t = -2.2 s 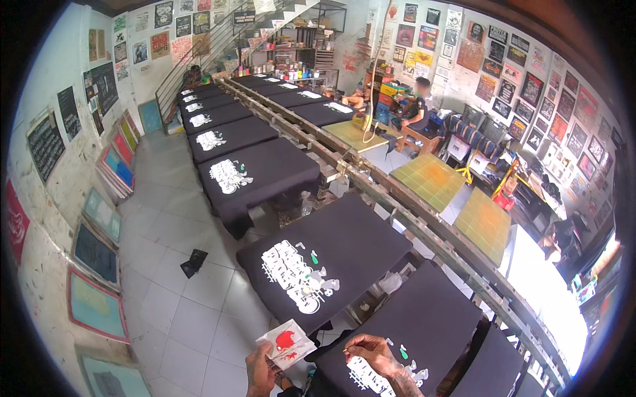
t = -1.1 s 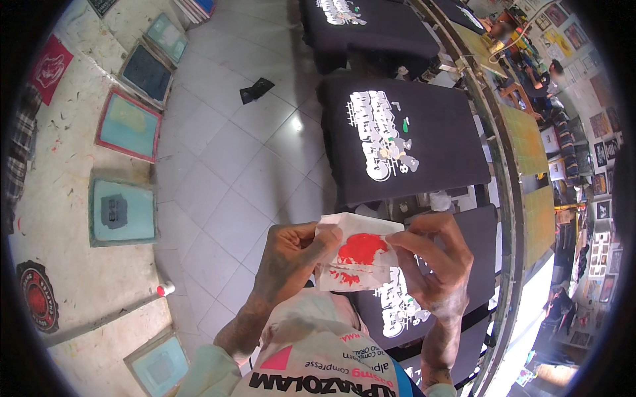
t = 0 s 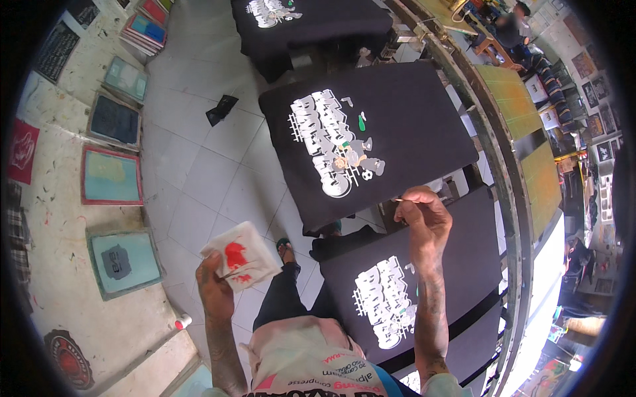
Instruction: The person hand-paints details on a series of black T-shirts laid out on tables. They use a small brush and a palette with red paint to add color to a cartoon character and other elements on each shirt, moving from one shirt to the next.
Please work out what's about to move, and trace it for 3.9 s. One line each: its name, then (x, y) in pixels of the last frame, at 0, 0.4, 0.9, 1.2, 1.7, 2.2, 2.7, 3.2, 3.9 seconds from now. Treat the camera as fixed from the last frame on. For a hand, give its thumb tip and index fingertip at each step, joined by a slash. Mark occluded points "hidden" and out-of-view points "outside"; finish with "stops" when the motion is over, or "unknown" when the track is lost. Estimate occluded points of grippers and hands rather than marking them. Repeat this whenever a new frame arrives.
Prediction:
white sheet palette with red paint: (240, 256) (220, 245) (220, 245) (226, 245) (232, 242) stops
small thin brush: (397, 200) (358, 163) (350, 165) stops
left hand: (211, 257)/(224, 247) (206, 246)/(210, 236) (210, 244)/(215, 241) (217, 245)/(221, 243) (225, 239)/(229, 239) (228, 240)/(230, 239) (227, 241)/(231, 238) (227, 243)/(231, 239) (228, 237)/(232, 236)
right hand: (405, 205)/(404, 199) (364, 166)/(362, 159) (359, 167)/(354, 160) stops

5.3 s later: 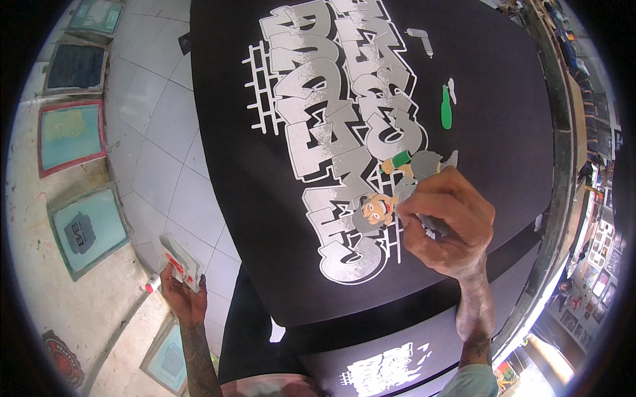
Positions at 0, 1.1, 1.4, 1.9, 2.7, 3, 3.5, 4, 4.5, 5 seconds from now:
white sheet palette with red paint: (181, 262) (170, 276) (169, 278) (149, 311) (151, 303) (150, 300) (146, 297) (170, 359) outside outside
small thin brush: (392, 207) (551, 280) (447, 388) (403, 194) (383, 191) (387, 189) (422, 235) outside hidden outside
left hand: (168, 262)/(176, 253) (151, 280)/(159, 264) (152, 282)/(163, 269) (135, 316)/(142, 303) (134, 305)/(143, 293) (133, 304)/(142, 291) (128, 300)/(137, 283) (129, 358)/(145, 338) outside outside
right hand: (406, 219)/(405, 208) (542, 287)/(554, 285) (454, 389)/(457, 386) (408, 208)/(413, 198) (399, 204)/(402, 195) (398, 205)/(401, 196) (422, 250)/(432, 248) outside unknown

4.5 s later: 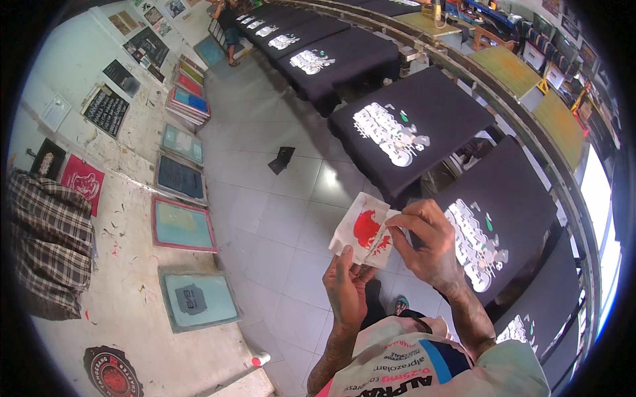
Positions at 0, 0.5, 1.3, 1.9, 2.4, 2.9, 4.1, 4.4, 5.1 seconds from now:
white sheet palette with red paint: (367, 230) (415, 289) (362, 312) (361, 309) (370, 306) (375, 308) stops
small thin brush: (384, 224) (432, 288) (485, 291) (483, 263) stops
left hand: (344, 249)/(355, 241) (391, 309)/(399, 292) (344, 323)/(351, 310) (351, 311)/(357, 304) (359, 304)/(365, 298) (364, 305)/(371, 299) (366, 306)/(374, 300) stops
right hand: (396, 231)/(393, 222) (443, 295)/(443, 287) (489, 294)/(488, 293) (487, 268)/(488, 264) stops

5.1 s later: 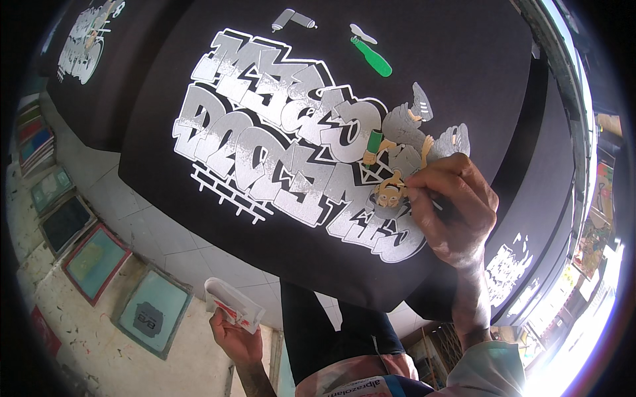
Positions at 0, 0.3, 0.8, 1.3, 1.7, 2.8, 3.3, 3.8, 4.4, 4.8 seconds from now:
white sheet palette with red paint: (235, 305) (235, 304) (234, 304) (234, 303) (233, 303) (260, 335) outside outside outside outside
small thin brush: (400, 186) (400, 186) (400, 186) (399, 186) (399, 186) (364, 302) outside outside outside hidden
left hand: (214, 312)/(223, 294) (215, 312)/(223, 294) (214, 311)/(222, 293) (214, 308)/(218, 291) (213, 309)/(219, 292) (220, 349)/(226, 332) outside outside outside outside
right hand: (412, 194)/(414, 183) (411, 193)/(414, 183) (419, 196)/(416, 182) (411, 196)/(411, 186) (409, 196)/(411, 190) (388, 295)/(379, 302) outside outside outside unknown

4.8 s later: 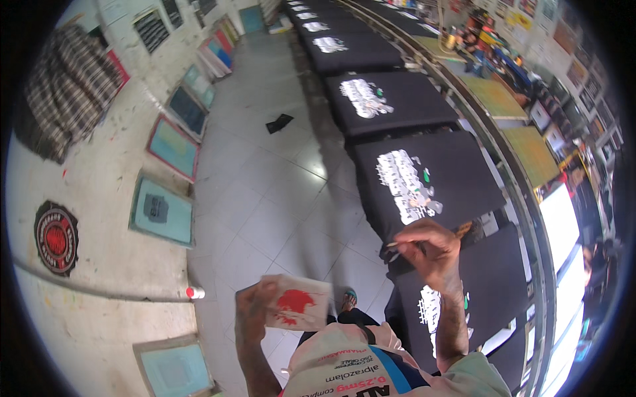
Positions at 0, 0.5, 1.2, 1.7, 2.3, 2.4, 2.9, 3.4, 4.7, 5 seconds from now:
white sheet palette with red paint: (296, 303) (275, 300) (294, 309) (302, 305) (300, 308) (299, 308) (304, 302) (302, 303) (310, 298) (365, 279)
small thin brush: (391, 244) (436, 200) (417, 202) (415, 202) (415, 203) (414, 203) (415, 203) (415, 203) (415, 203) (422, 202)
left hand: (269, 285)/(280, 281) (260, 299)/(265, 292) (282, 303)/(284, 299) (288, 297)/(295, 299) (286, 301)/(291, 300) (286, 301)/(291, 300) (290, 294)/(297, 295) (289, 298)/(295, 293) (296, 291)/(303, 291) (341, 272)/(339, 272)
right hand: (403, 247)/(401, 239) (441, 203)/(440, 199) (422, 203)/(420, 199) (422, 202)/(419, 198) (421, 203)/(419, 198) (421, 203)/(418, 198) (421, 204)/(419, 199) (420, 204)/(419, 200) (420, 205)/(420, 200) (427, 207)/(426, 202)

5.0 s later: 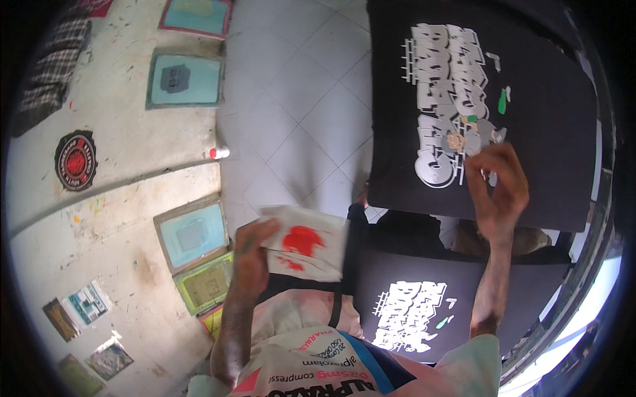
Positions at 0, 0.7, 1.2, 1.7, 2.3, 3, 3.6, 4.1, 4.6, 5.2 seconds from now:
white sheet palette with red paint: (304, 243) (365, 278) (365, 278) (325, 256) (306, 247) stops
small thin brush: (464, 160) (386, 282) (388, 286) (493, 154) (465, 148) stops
left hand: (265, 227)/(272, 219) (357, 246)/(365, 252) (353, 245)/(360, 248) (296, 228)/(315, 227) (278, 214)/(287, 217) (279, 208)/(287, 215) (281, 209)/(289, 210) stops
right hand: (470, 174)/(470, 166) (395, 294)/(403, 278) (403, 297)/(404, 284) (501, 162)/(502, 156) (475, 155)/(474, 145) stops

